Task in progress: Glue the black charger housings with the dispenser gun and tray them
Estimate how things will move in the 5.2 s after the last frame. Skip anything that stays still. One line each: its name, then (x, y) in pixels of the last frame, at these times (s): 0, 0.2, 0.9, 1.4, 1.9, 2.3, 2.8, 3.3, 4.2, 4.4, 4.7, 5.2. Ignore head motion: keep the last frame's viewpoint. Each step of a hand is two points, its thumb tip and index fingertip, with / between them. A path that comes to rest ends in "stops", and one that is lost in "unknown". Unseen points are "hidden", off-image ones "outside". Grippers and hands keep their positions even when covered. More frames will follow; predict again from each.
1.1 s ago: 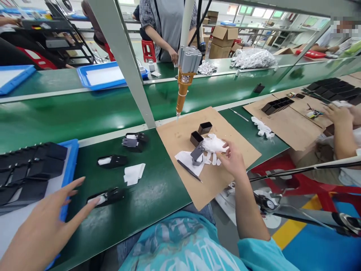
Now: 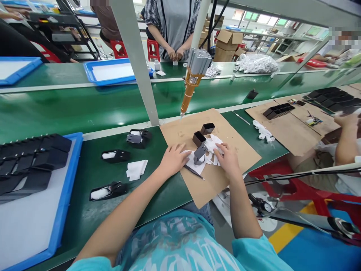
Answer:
black charger housing with plug cap: (200, 154) (200, 154) (198, 161) (198, 161) (196, 158) (198, 159) (198, 160) (209, 167) (211, 170) (206, 172) stops
left hand: (188, 157)/(191, 153) (194, 163)/(194, 146) (202, 170)/(200, 155) (202, 170)/(200, 155) (199, 163)/(194, 156) (193, 163)/(198, 154) (194, 162)/(201, 153) (192, 157)/(197, 153) (207, 174)/(211, 162) (205, 174)/(208, 166) (202, 175)/(208, 168) (204, 175)/(207, 169)
right hand: (215, 147)/(214, 144) (210, 149)/(207, 144) (204, 156)/(200, 155) (201, 156)/(199, 156) (199, 160)/(198, 155) (198, 163)/(198, 157) (201, 166)/(200, 160) (214, 173)/(216, 165) (213, 178)/(217, 168) (211, 182)/(214, 171) (211, 184)/(214, 171) (210, 181)/(211, 173)

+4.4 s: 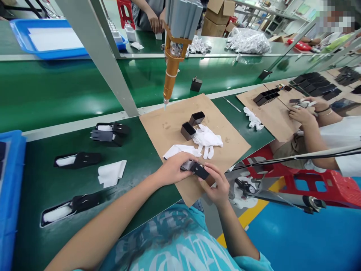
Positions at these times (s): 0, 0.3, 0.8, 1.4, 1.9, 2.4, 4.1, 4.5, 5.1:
black charger housing with plug cap: (196, 169) (195, 171) (196, 171) (200, 171) (194, 170) (206, 169) (215, 174) (204, 166) (179, 166)
black charger housing: (196, 84) (196, 84) (196, 84) (196, 84) (196, 84) (196, 84) (80, 91) (73, 109) (65, 134)
left hand: (194, 172)/(198, 162) (192, 172)/(198, 164) (193, 172)/(197, 166) (192, 167)/(197, 160) (195, 167)/(200, 161) (201, 175)/(206, 161) (94, 90)/(72, 84) unknown
right hand: (202, 178)/(205, 168) (201, 181)/(205, 169) (200, 178)/(201, 170) (196, 179)/(201, 159) (195, 181)/(199, 160) (208, 177)/(209, 165) (208, 179)/(211, 173) (211, 168)/(206, 160) (182, 166)/(169, 165)

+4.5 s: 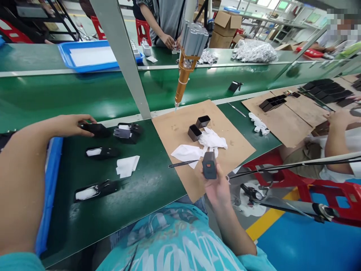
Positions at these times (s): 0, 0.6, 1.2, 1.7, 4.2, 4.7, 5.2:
black charger housing with plug cap: (209, 166) (185, 164) (180, 177) (156, 179) stops
black charger housing: (103, 111) (95, 131) stops
right hand: (215, 165)/(211, 159) (188, 161)/(177, 160) (185, 178)/(183, 172) (189, 152)/(182, 151) (194, 145)/(192, 143) (188, 132)/(186, 130) (186, 154)/(183, 148)

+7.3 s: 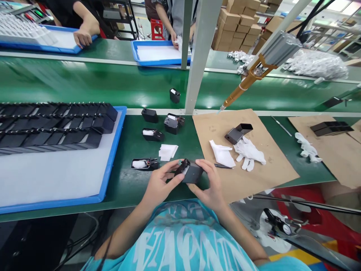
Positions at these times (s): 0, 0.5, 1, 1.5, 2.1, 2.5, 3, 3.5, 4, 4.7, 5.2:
black charger housing with plug cap: (190, 172) (182, 170) (179, 166) (177, 159) (182, 165) (179, 166) (138, 179) (142, 177) (144, 173) (159, 166) (173, 167)
black charger housing: (175, 95) (175, 95) (175, 95) (175, 95) (175, 95) (175, 95) (175, 95) (106, 90) (141, 121) (153, 122) (153, 122)
white wiping cloth: (222, 154) (222, 154) (211, 149) (188, 159) (194, 165) (205, 158) (201, 165) (201, 165) (201, 165) (202, 165) (207, 163)
left hand: (182, 173)/(182, 160) (188, 178)/(183, 158) (185, 170)/(180, 155) (180, 162)/(181, 155) (188, 171)/(185, 154) (181, 175)/(181, 156) (138, 181)/(128, 164) (143, 181)/(129, 161) (144, 175)/(138, 161) (163, 170)/(156, 155) (180, 171)/(173, 157)
right hand: (191, 182)/(196, 163) (187, 183)/(193, 161) (220, 154)/(216, 151) (189, 174)/(183, 169) (201, 170)/(196, 168) (219, 153)/(217, 149) (130, 101)/(116, 84) (120, 99)/(115, 91) (147, 126)/(142, 120) (206, 153)/(201, 150) (213, 160)/(208, 156)

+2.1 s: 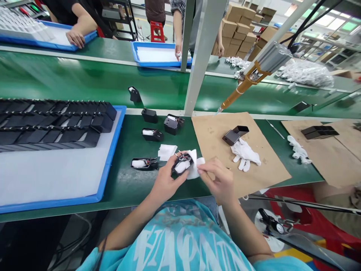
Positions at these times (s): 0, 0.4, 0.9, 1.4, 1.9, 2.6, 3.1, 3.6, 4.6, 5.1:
black charger housing with plug cap: (182, 165) (177, 166) (129, 178) (133, 175) (138, 173) (156, 166) (172, 167) (176, 167) (186, 175) (185, 175)
black charger housing: (135, 94) (135, 94) (135, 94) (125, 96) (149, 122) (153, 121) stops
white wiping cloth: (195, 164) (204, 158) (200, 164) (200, 164) (200, 164) (203, 163) (206, 162) stops
black tweezers: (218, 165) (218, 165) hidden hidden hidden hidden hidden (225, 165) (228, 176) (226, 168)
left hand: (188, 170)/(185, 153) (181, 174)/(180, 156) (139, 179)/(129, 162) (143, 179)/(130, 160) (144, 174)/(138, 160) (164, 169)/(157, 154) (179, 170)/(173, 156) (187, 174)/(176, 155) (191, 177)/(190, 164) (194, 182)/(190, 166)
right hand: (200, 169)/(196, 167) (218, 153)/(215, 149) (130, 100)/(116, 83) (120, 98)/(115, 90) (147, 126)/(141, 119) (205, 153)/(200, 150) (211, 160)/(206, 156) (233, 167)/(229, 164) (211, 179)/(214, 174) (217, 171)/(219, 168)

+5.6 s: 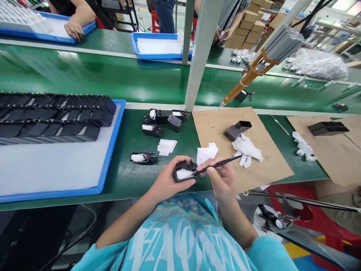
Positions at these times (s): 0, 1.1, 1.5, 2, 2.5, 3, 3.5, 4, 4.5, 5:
black charger housing with plug cap: (184, 171) (181, 167) (174, 172) (173, 168) (171, 168) (172, 168) (168, 168) stops
gold and silver glue dispenser gun: (258, 65) (258, 65) (256, 66) hidden hidden hidden hidden hidden hidden (245, 122)
left hand: (194, 181)/(191, 162) (188, 172)/(179, 152) (178, 178)/(175, 161) (176, 171)/(172, 161) (178, 170)/(172, 162) (178, 170)/(173, 158) (172, 171)/(167, 159) (171, 171)/(167, 159) (174, 174)/(172, 155) (170, 165)/(174, 153)
right hand: (210, 169)/(211, 166) (236, 108)/(253, 92) (222, 93)/(230, 84) (218, 147)/(200, 129) (201, 156)/(186, 136) (209, 156)/(193, 131) (210, 146)/(197, 128) (216, 150)/(199, 126) (216, 148)/(201, 127) (234, 144)/(220, 129)

